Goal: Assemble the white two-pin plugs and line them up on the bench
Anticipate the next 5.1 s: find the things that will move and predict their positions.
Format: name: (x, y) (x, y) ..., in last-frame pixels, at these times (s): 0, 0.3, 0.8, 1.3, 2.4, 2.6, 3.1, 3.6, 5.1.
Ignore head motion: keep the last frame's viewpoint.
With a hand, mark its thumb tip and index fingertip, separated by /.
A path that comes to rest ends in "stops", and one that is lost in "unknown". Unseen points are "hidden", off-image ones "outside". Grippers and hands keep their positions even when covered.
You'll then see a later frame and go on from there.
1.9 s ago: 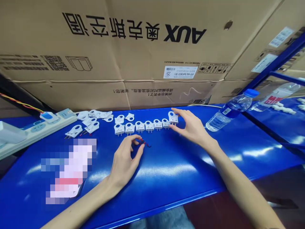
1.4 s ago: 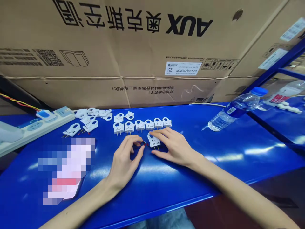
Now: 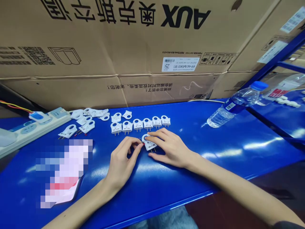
white two-pin plug: (149, 143) (150, 141) (149, 142) (149, 143) (147, 142) (147, 142) (148, 143) (157, 127) (175, 120)
left hand: (141, 144)/(142, 144) (139, 143)/(136, 140) (141, 146)/(144, 144) (143, 148)/(145, 147) (142, 150)/(144, 143) (141, 150)/(140, 143) (140, 149)/(142, 142) (138, 145)/(137, 136) (144, 152)/(149, 151)
right hand: (149, 154)/(145, 139) (150, 152)/(147, 137) (149, 153)/(146, 138) (149, 154)/(145, 139) (148, 155)/(148, 144) (148, 156)/(147, 144) (147, 157)/(145, 137) (157, 138)/(155, 125) (171, 126)/(171, 110)

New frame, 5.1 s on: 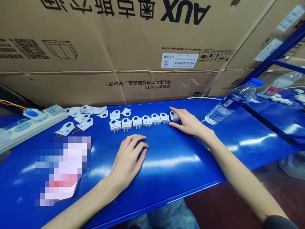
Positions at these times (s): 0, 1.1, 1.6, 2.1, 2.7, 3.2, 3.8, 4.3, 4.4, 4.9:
white two-pin plug: (165, 118) (161, 119) (149, 138) stops
left hand: (144, 148)/(148, 148) (141, 146)/(150, 143) (139, 144)/(148, 137) (140, 143)/(144, 140) (141, 143)/(144, 141) (142, 143)/(144, 140) (142, 146)/(143, 146) (141, 146)/(143, 146) (141, 146)/(144, 145) (140, 143)/(138, 141)
right hand: (170, 123)/(170, 107) (161, 130)/(158, 111) (150, 148)/(144, 131) (150, 148)/(145, 131) (150, 148)/(144, 130) (150, 149)/(144, 131) stops

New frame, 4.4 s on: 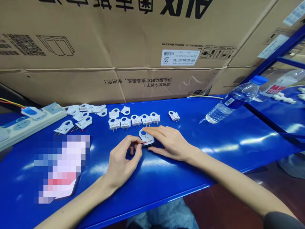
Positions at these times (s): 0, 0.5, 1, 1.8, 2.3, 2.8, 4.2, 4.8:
white two-pin plug: (147, 137) (147, 139) (147, 138) (147, 139) (145, 139) (145, 142) (165, 116) hidden
left hand: (139, 145)/(142, 144) (138, 142)/(137, 140) (141, 144)/(143, 143) (139, 143)/(140, 142) (137, 143)/(139, 142) (138, 145)/(141, 144) (136, 145)/(140, 140) (139, 144)/(144, 138)
right hand: (149, 148)/(143, 131) (148, 149)/(143, 132) (149, 149)/(143, 133) (148, 150)/(142, 134) (147, 150)/(144, 139) (147, 153)/(144, 138) (166, 124)/(163, 110) (158, 130)/(154, 121)

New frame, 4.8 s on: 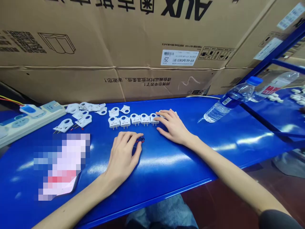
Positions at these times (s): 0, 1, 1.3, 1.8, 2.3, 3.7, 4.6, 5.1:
white two-pin plug: (154, 118) (152, 137) (149, 142) (149, 142) (149, 141) (149, 141) (159, 120) (157, 118)
left hand: (140, 141)/(144, 136) (143, 142)/(145, 141) (142, 142)/(145, 143) (139, 143)/(142, 144) (141, 143)/(142, 143) (139, 141)/(140, 144) (134, 143)/(137, 138) (134, 144)/(139, 142)
right hand: (158, 128)/(154, 120) (155, 144)/(147, 135) (153, 150)/(142, 139) (152, 154)/(143, 136) (149, 156)/(143, 133) (150, 154)/(142, 137) (158, 130)/(155, 118) (157, 126)/(153, 115)

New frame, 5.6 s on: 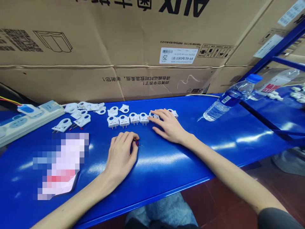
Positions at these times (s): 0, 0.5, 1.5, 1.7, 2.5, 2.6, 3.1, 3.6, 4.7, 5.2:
white two-pin plug: (144, 118) (145, 132) (144, 137) (144, 137) (143, 138) (142, 137) (146, 130) (144, 129) (145, 119) (144, 117)
white two-pin plug: (134, 118) (134, 118) (134, 118) (134, 118) (134, 118) (134, 118) (134, 118) (134, 118) (134, 120) (138, 131)
left hand: (134, 141)/(139, 141) (137, 138)/(139, 137) (138, 139)/(140, 139) (137, 139)/(139, 140) (138, 140)/(141, 139) (138, 139)/(140, 138) (138, 140)/(141, 135) (137, 137)/(137, 129) (138, 136)/(137, 124) (139, 139)/(140, 133)
right hand: (153, 128)/(147, 119) (150, 142)/(146, 137) (150, 141)/(143, 138) (149, 141)/(144, 138) (149, 143)/(143, 140) (148, 142)/(144, 139) (149, 136)/(148, 133) (149, 137)/(145, 135) (148, 137)/(143, 126) (149, 136)/(146, 130)

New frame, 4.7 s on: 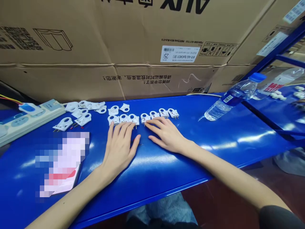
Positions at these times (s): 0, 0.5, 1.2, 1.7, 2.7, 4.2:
white two-pin plug: (134, 119) (139, 130) (144, 130) (147, 136) (145, 136) (144, 140)
left hand: (138, 136)/(138, 123) (140, 138)/(141, 132) (135, 143)/(138, 141) (141, 145)/(141, 144) (141, 139)/(142, 137) (141, 138)/(142, 138)
right hand: (148, 137)/(144, 125) (150, 136)/(147, 129) (151, 138)/(149, 134) (155, 140)/(152, 138) (151, 140)/(148, 138) (149, 145)/(148, 142)

